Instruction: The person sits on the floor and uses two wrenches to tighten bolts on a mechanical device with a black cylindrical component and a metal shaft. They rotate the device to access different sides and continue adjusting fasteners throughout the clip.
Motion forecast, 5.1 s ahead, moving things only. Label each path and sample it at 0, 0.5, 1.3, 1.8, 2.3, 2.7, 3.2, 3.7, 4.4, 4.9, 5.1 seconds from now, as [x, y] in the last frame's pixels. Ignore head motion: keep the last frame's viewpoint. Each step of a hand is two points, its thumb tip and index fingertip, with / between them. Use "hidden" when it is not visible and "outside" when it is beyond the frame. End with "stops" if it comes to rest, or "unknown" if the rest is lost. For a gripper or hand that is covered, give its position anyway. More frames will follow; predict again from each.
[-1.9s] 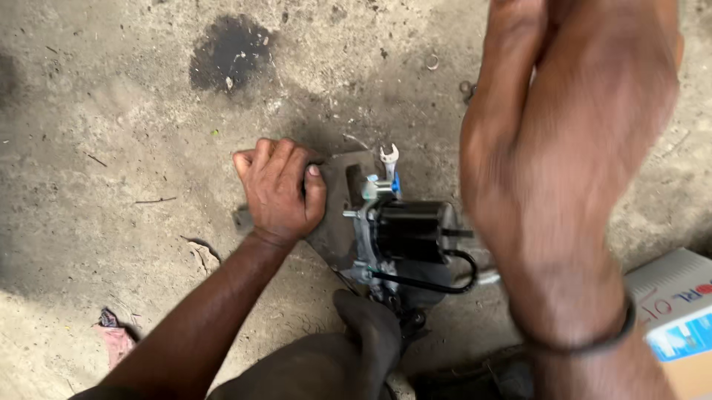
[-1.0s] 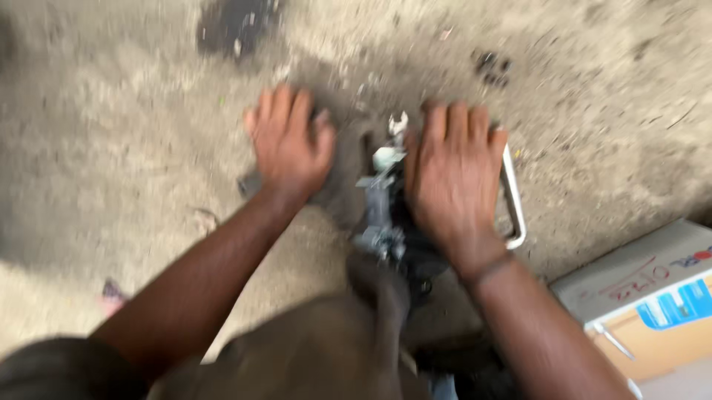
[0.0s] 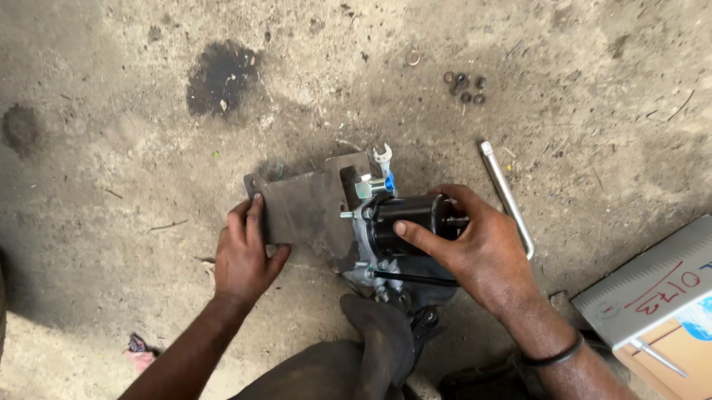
clutch booster with black cylinder and metal bracket: [367, 226] [349, 177] [368, 130] [375, 125] [366, 136] [351, 128] [350, 144] [373, 130] [371, 113] [355, 102] [354, 101]
left hand: [287, 246]/[252, 196] [233, 176]/[239, 142] [254, 136]/[243, 128] [258, 131]/[240, 119] [256, 137]/[240, 129] [258, 134]/[237, 113] [253, 131]/[235, 110] [260, 129]/[241, 116] [256, 131]/[240, 106] [243, 129]/[229, 101] [243, 131]/[224, 99]
right hand: [404, 228]/[440, 193] [441, 107]/[426, 129] [446, 36]/[456, 36] outside outside [458, 24]/[453, 43] [461, 43]/[453, 87] [469, 34]/[485, 53] outside [507, 70]/[498, 24] [484, 34]/[451, 45]

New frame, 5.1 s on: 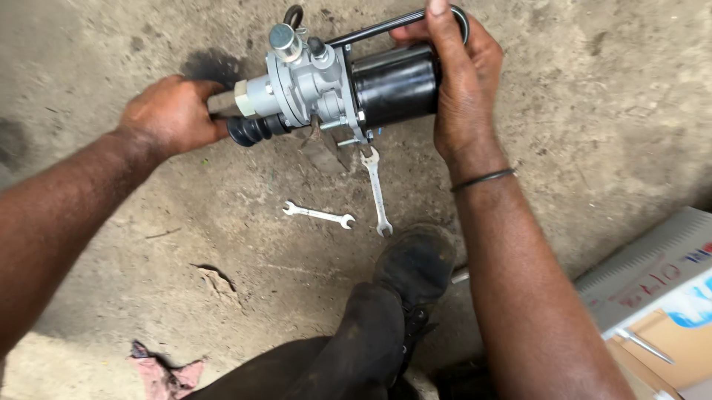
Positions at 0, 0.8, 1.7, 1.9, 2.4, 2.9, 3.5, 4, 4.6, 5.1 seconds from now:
clutch booster with black cylinder and metal bracket: [334, 94] [361, 134] [374, 129] [376, 134] [347, 129] [362, 146] [344, 156] [337, 125] [333, 137] [333, 148]
left hand: [234, 132]/[218, 104] [290, 152]/[287, 159] [326, 134]/[341, 148] [319, 136]/[339, 156] [279, 127]/[304, 157] [317, 185]/[337, 200] [306, 142]/[309, 154] [307, 167]/[310, 164] [237, 95]/[223, 102] [250, 151]/[232, 112]
right hand: [438, 11]/[415, 32] [474, 108]/[453, 134] [455, 90]/[453, 85] [499, 101]/[482, 91] [520, 81]/[485, 94] [436, 134]/[452, 120] [390, 123]/[407, 117] [394, 85]/[428, 82] [372, 116]/[404, 107] [370, 122]/[403, 110]

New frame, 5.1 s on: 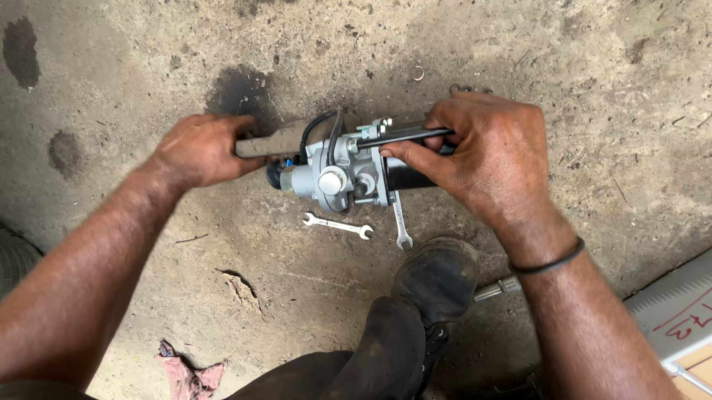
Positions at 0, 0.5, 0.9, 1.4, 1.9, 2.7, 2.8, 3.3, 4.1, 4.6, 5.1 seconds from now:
clutch booster with black cylinder and metal bracket: [356, 167] [352, 166] [354, 169] [358, 199] [351, 185] [359, 167] [359, 170] [347, 167] [350, 133] [362, 126] [375, 156]
left hand: [273, 162]/[255, 119] [258, 164]/[248, 143] [266, 173]/[259, 144] [269, 178]/[265, 145] [273, 172]/[260, 148] [263, 170]/[250, 142] [262, 171]/[249, 145] [261, 171]/[249, 147] [272, 148]/[257, 128] [272, 142]/[257, 122] [276, 155]/[259, 128]
right hand: [396, 151]/[433, 139] [388, 148]/[430, 133] [380, 154]/[432, 150] [386, 225]/[423, 222] [387, 198]/[421, 189] [465, 161]/[488, 120] [478, 158]/[498, 134] [411, 219]/[407, 191] [511, 144]/[512, 136] [449, 172]/[456, 164] [368, 222]/[366, 209]

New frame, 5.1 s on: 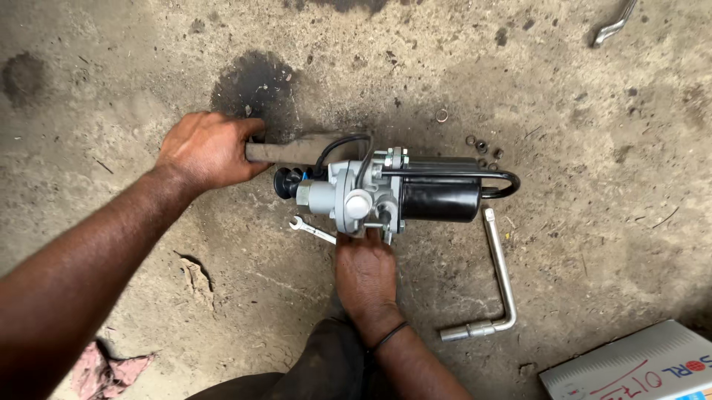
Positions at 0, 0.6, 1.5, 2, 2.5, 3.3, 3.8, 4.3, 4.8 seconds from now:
clutch booster with black cylinder and metal bracket: [373, 189] [394, 182] [420, 176] [423, 171] [425, 170] [397, 179] [449, 204] [433, 193] [424, 198]
small open-ended wrench: [318, 232] [346, 245] [393, 265] [405, 239] [407, 234] [405, 229] [431, 240] [417, 229] [419, 232]
left hand: [278, 162]/[263, 129] [280, 162]/[265, 128] [290, 154]/[272, 135] [293, 153]/[272, 132] [295, 152]/[277, 129] [328, 160]/[319, 122] [476, 200]/[472, 166] [462, 232]/[464, 171] [446, 208]/[455, 174]
right hand: [351, 251]/[350, 237] [337, 273]/[327, 259] [392, 260]/[389, 267] [404, 242]/[416, 231] [402, 232]/[401, 249] [411, 238]/[393, 249] [432, 249]/[412, 241] [424, 245]/[408, 233] [423, 244]/[407, 258]

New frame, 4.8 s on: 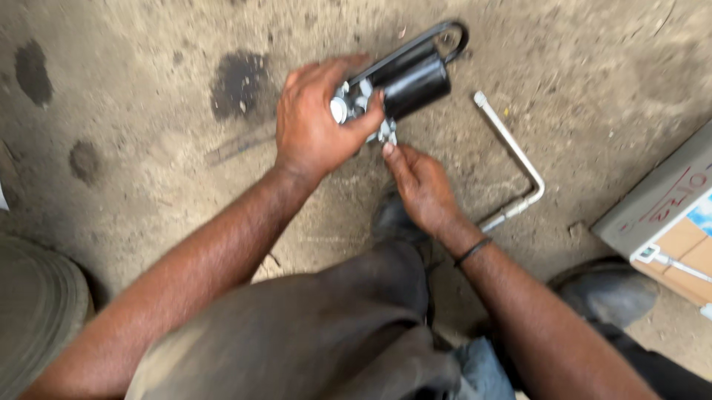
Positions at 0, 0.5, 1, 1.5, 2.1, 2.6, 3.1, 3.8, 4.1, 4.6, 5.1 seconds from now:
clutch booster with black cylinder and metal bracket: [365, 102] [367, 99] [369, 102] [363, 95] [364, 94] [357, 94] [379, 86] [388, 77] [389, 123] [400, 127] [388, 121]
small open-ended wrench: [387, 141] [388, 139] [391, 146] [388, 138] [387, 135] [365, 123] [341, 102] [348, 113] [375, 1] [382, 36] [375, 49]
left hand: [376, 96]/[366, 60] [379, 95]/[368, 65] [386, 87]/[366, 56] [376, 88]/[361, 60] [378, 82]/[359, 56] [367, 44]/[363, 36] [401, 11]/outside [379, 8]/outside [399, 54]/[389, 44] [396, 21]/[387, 19] [388, 11]/[384, 21]
right hand: [388, 146]/[391, 172] [390, 148]/[393, 176] [399, 144]/[392, 160] [392, 143]/[387, 164] [391, 137]/[390, 166] [355, 143]/[350, 145] [351, 98]/[349, 91] [334, 116]/[339, 104] outside [374, 7]/[388, 25] [365, 31]/[376, 41]

